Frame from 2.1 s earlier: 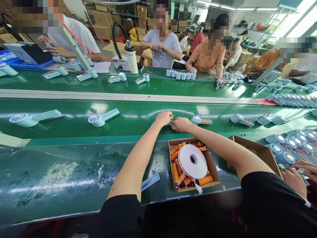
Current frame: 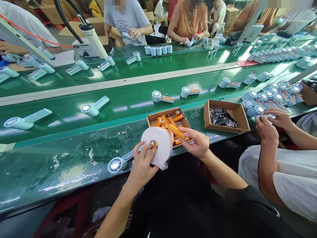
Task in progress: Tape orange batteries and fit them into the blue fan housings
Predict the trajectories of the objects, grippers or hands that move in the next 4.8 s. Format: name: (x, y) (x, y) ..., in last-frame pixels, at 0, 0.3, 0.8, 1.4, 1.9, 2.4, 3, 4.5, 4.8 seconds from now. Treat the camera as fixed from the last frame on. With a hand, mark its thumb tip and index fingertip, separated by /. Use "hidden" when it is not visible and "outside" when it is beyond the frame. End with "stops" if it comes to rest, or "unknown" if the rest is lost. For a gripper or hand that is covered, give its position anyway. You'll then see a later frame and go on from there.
white tape roll: (157, 145) (157, 145) (152, 139) (169, 140) (174, 149) (167, 140) stops
blue fan housing: (120, 163) (120, 163) (120, 163) (120, 163) (120, 163) (123, 151) (152, 100) (164, 98) (167, 96)
orange battery: (177, 132) (173, 135) (181, 130) (206, 121) (237, 103) (223, 137) (168, 100) hidden (172, 94)
left hand: (159, 159)/(157, 148) (155, 157)/(158, 146) (156, 152)/(162, 141) (167, 152)/(173, 142) (171, 163)/(181, 155) (124, 158)/(128, 151) (150, 105)/(153, 106) (166, 99)/(162, 97) (168, 108)/(167, 102)
right hand: (179, 139)/(182, 135) (178, 146)/(180, 143) (177, 134)/(175, 125) (201, 122)/(207, 117) (228, 107)/(235, 99) (221, 136)/(229, 130) (172, 105)/(175, 96) (177, 82)/(179, 81) (186, 100)/(185, 99)

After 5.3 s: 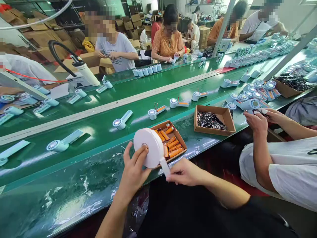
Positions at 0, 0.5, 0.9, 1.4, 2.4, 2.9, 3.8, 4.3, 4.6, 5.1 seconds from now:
white tape roll: (149, 147) (137, 149) (141, 153) (148, 153) (162, 153) (162, 153) (133, 154) (146, 154) (151, 159) (153, 158)
blue fan housing: (122, 121) (122, 121) (122, 121) (122, 121) (139, 119) (141, 119) (153, 112) stops
orange battery: hidden hidden (164, 144) (173, 136) (143, 114) (147, 113) (159, 113) stops
orange battery: hidden hidden hidden hidden hidden hidden hidden (163, 131) (168, 147) (170, 155)
left hand: (149, 161)/(147, 151) (140, 162)/(138, 152) (134, 167)/(144, 155) (157, 166)/(155, 156) (139, 117)/(140, 118) (141, 113)/(142, 114) (139, 166)/(132, 154) (148, 168)/(143, 156) (144, 174)/(151, 159) (145, 170)/(155, 160)
right hand: (168, 187)/(171, 185) (165, 122)/(166, 121) (160, 143)/(158, 140) (175, 128)/(176, 121) (142, 117)/(142, 112) (145, 123)/(144, 120) (169, 162)/(165, 164) (168, 123)/(166, 127) (167, 134)/(171, 140) (163, 143)/(170, 147)

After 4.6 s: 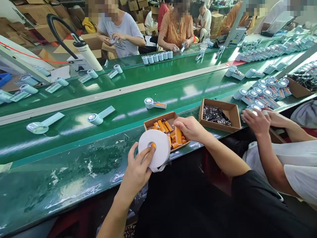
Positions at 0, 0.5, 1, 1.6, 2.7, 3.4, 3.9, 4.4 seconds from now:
white tape roll: (154, 147) (156, 147) (149, 134) (165, 139) (165, 139) (158, 136) (114, 143) (134, 141)
blue fan housing: (100, 116) (100, 116) (100, 116) (100, 116) (129, 108) (148, 101) stops
orange battery: (178, 134) (177, 144) (179, 124) (197, 117) (133, 109) (155, 102) stops
left hand: (147, 161)/(155, 147) (149, 157)/(159, 148) (154, 149)/(156, 136) (133, 116)/(133, 114) (131, 105)/(132, 108) (161, 153)/(160, 138) (130, 153)/(118, 144) (140, 155)/(135, 144)
right hand: (174, 123)/(176, 130) (169, 132)/(174, 137) (173, 130)/(173, 121) (193, 121)/(203, 110) (134, 112)/(135, 110) (188, 141)/(183, 134) (163, 132)/(163, 130) (171, 116)/(169, 110)

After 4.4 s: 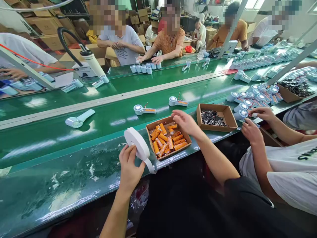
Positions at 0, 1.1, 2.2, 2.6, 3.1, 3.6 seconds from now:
white tape roll: (137, 143) (152, 151) (164, 140) stops
blue fan housing: (79, 120) (79, 120) (79, 120) (94, 114) (127, 108) (127, 107)
orange battery: hidden (168, 138) (202, 118) (222, 135) (142, 103) (137, 107)
left hand: (143, 157)/(138, 145) (151, 164)/(156, 153) (131, 121)/(130, 119) (98, 116)/(92, 114) (126, 117)/(129, 116) (131, 114)/(132, 114)
right hand: (173, 119)/(170, 113) (175, 143)/(171, 137) (201, 120)/(205, 110) (221, 136)/(224, 128) (141, 105)/(142, 100) (137, 110)/(134, 108)

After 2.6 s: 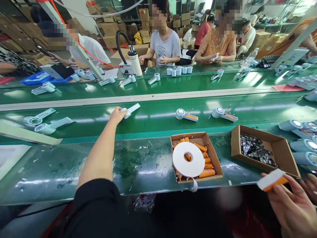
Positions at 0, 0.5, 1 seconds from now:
blue fan housing: (128, 112) (157, 112) (157, 111)
orange battery: (275, 182) (174, 111) (165, 112)
left hand: (129, 113)/(125, 110) (152, 118)/(155, 118) (157, 117)/(158, 116)
right hand: (272, 183)/(279, 172) (173, 113)/(175, 107) (164, 114)/(162, 111)

